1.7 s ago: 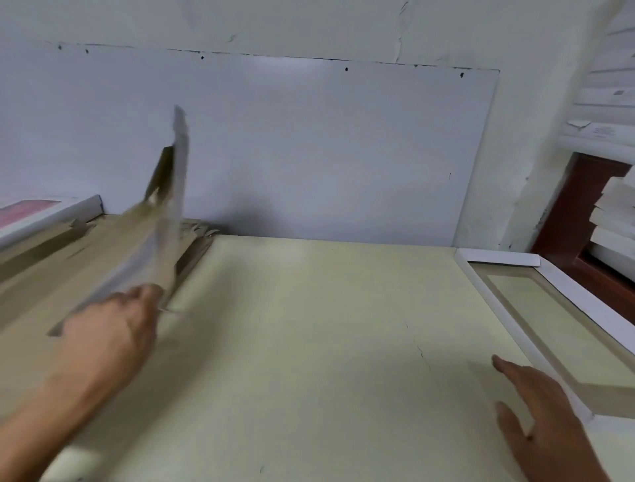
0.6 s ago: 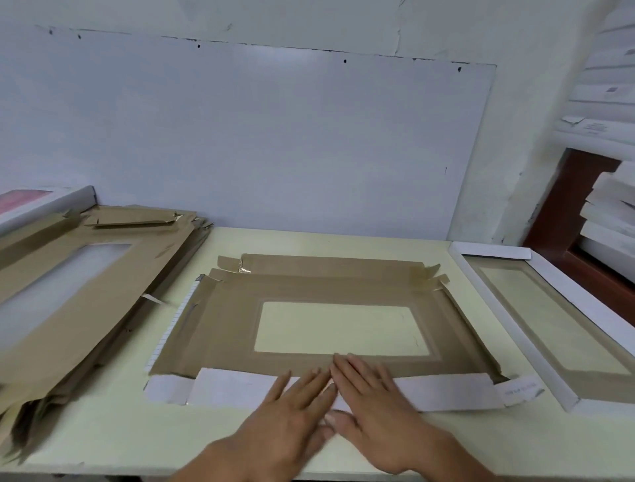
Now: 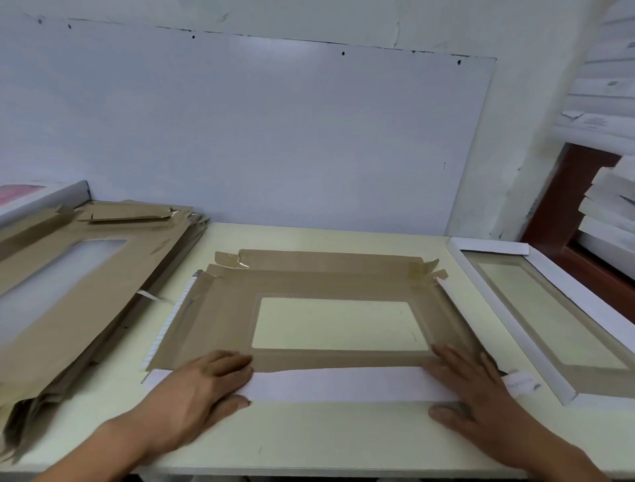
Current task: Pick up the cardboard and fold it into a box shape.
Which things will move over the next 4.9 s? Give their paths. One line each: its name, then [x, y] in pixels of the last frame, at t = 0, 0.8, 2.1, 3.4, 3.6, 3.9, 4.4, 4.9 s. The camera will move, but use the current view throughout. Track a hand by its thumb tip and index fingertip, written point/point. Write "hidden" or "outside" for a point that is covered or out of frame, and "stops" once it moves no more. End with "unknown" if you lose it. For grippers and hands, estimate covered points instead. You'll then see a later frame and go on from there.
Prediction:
windowed cardboard box blank: [337, 324] [339, 326] [366, 319] [324, 318] stops
left hand: [250, 395]/[254, 374] [338, 397]/[327, 343] unknown
right hand: [430, 409]/[419, 361] [360, 370]/[363, 333] [288, 348]/[283, 367] [369, 376]/[369, 336] [421, 372]/[426, 333] [386, 386]/[383, 381] [326, 360]/[314, 338] [410, 362]/[411, 327]

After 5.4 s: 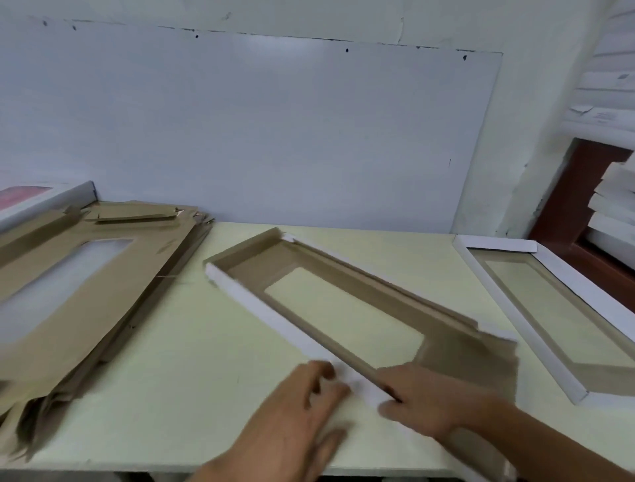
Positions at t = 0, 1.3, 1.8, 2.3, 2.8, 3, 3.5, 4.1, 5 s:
windowed cardboard box blank: [342, 318] [353, 299] [354, 302] [353, 302] [354, 300] [353, 298] [354, 298] [346, 299] [360, 286]
left hand: [339, 456]/[345, 406] [311, 406]/[316, 384] [332, 450]/[310, 399] [319, 406]/[302, 417] [338, 392]/[331, 356] [370, 423]/[344, 351] [342, 381]/[362, 360] [214, 304]/[232, 265] [345, 419]/[338, 388]
right hand: [380, 402]/[389, 403] [392, 429]/[372, 388] [373, 461]/[395, 378] [371, 431]/[367, 408] [361, 375]/[352, 338] [342, 383]/[351, 340] [390, 328]/[389, 335] [377, 364]/[383, 346] [382, 368]/[364, 351]

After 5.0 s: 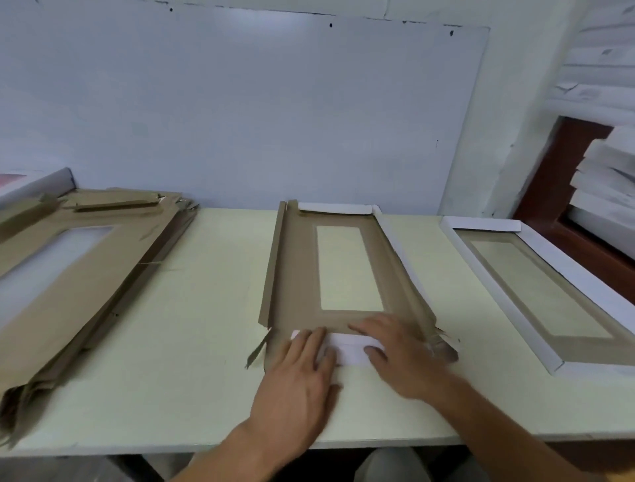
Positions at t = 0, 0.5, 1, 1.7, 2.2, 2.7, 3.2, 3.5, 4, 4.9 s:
left hand: [331, 395]/[324, 366] [320, 395]/[300, 336] [298, 336]/[314, 316] [335, 386]/[310, 329] [221, 351]/[271, 322] [252, 404]/[284, 349] [292, 341]/[288, 348] [305, 349]/[300, 358] [304, 349]/[301, 357] [280, 367]/[327, 352]
right hand: [368, 346]/[351, 331] [379, 363]/[386, 320] [369, 327]/[359, 328] [357, 362]/[377, 320] [329, 354]/[336, 358] [331, 399]/[313, 379] [313, 422]/[303, 379] [410, 327]/[427, 354] [416, 346]/[418, 346] [421, 343]/[406, 329]

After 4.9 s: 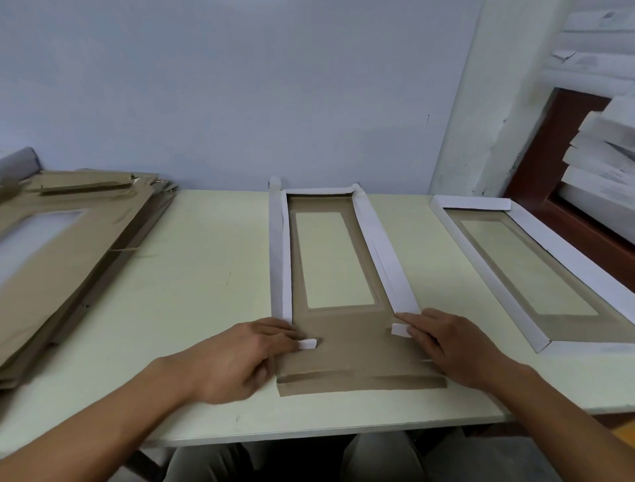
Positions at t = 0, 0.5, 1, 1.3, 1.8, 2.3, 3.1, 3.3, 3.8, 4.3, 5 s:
windowed cardboard box blank: [330, 258] [332, 261] [335, 261] [336, 261] [336, 260] [330, 273] [299, 284] [289, 277] [295, 257] [298, 249] [315, 257]
left hand: [263, 357]/[312, 340] [292, 330]/[282, 344] [277, 309]/[277, 285] [288, 312]/[294, 307] [321, 325]/[316, 330] [294, 354]/[317, 348] [162, 302]/[197, 273] [287, 359]/[300, 300] [237, 311]/[253, 311] [243, 353]/[252, 358] [240, 319]/[234, 328]
right hand: [410, 327]/[394, 313] [416, 340]/[400, 326] [413, 315]/[401, 319] [406, 322]/[404, 315] [393, 356]/[393, 327] [347, 362]/[358, 365] [351, 337]/[369, 341] [296, 336]/[288, 353] [341, 365]/[337, 343] [321, 366]/[315, 362] [327, 402]/[296, 373]

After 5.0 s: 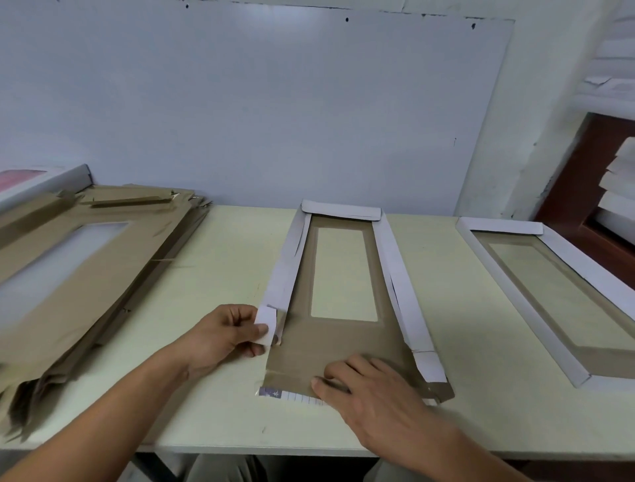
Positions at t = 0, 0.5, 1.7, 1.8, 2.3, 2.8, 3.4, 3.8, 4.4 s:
windowed cardboard box blank: [342, 274] [345, 274] [337, 283] [335, 283] [335, 285] [334, 284] [334, 283] [336, 284] [382, 291]
left hand: [268, 331]/[262, 340] [285, 346]/[296, 344] [297, 393]/[292, 388] [296, 372]/[280, 377] [288, 339]/[283, 352] [290, 342]/[293, 338] [302, 369]/[279, 382] [302, 363]/[288, 376] [403, 417]/[401, 404]
right hand: [351, 421]/[321, 390] [461, 331]/[413, 317] [411, 365]/[409, 364] [412, 359]/[416, 370] [407, 334]/[438, 355] [382, 370]/[393, 359] [385, 355]/[376, 350] [387, 366]/[382, 353] [424, 354]/[434, 379]

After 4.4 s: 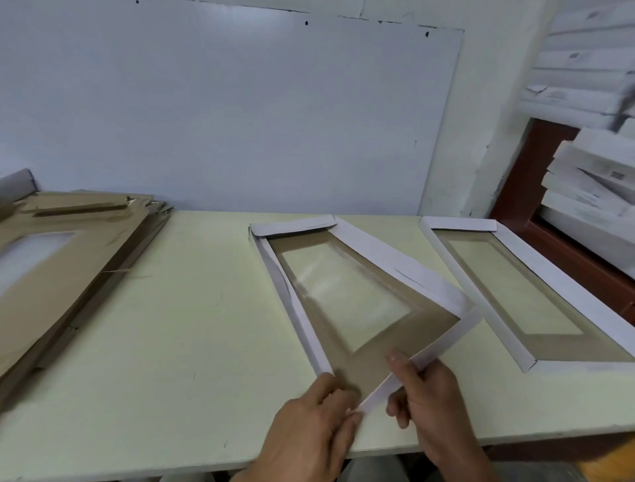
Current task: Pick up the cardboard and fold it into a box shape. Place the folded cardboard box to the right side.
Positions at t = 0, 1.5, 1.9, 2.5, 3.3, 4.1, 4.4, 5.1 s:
windowed cardboard box blank: [342, 293] [515, 277] stops
windowed cardboard box blank: [22, 259] [22, 259] [8, 263] outside [250, 322] [228, 329] [234, 325] [217, 371]
left hand: [364, 418]/[364, 404] [198, 327]/[181, 304] [99, 295]/[66, 302] [37, 280]/[36, 280] [254, 391]/[235, 392] [270, 415]/[271, 354] [183, 398]/[196, 345] [161, 346]/[146, 361]
right hand: [385, 353]/[396, 377] [577, 218]/[584, 219] [440, 349]/[454, 311] [416, 370]/[421, 339] [369, 358]/[361, 358] [258, 411]/[269, 346] [348, 377]/[354, 327] [362, 336]/[372, 350]

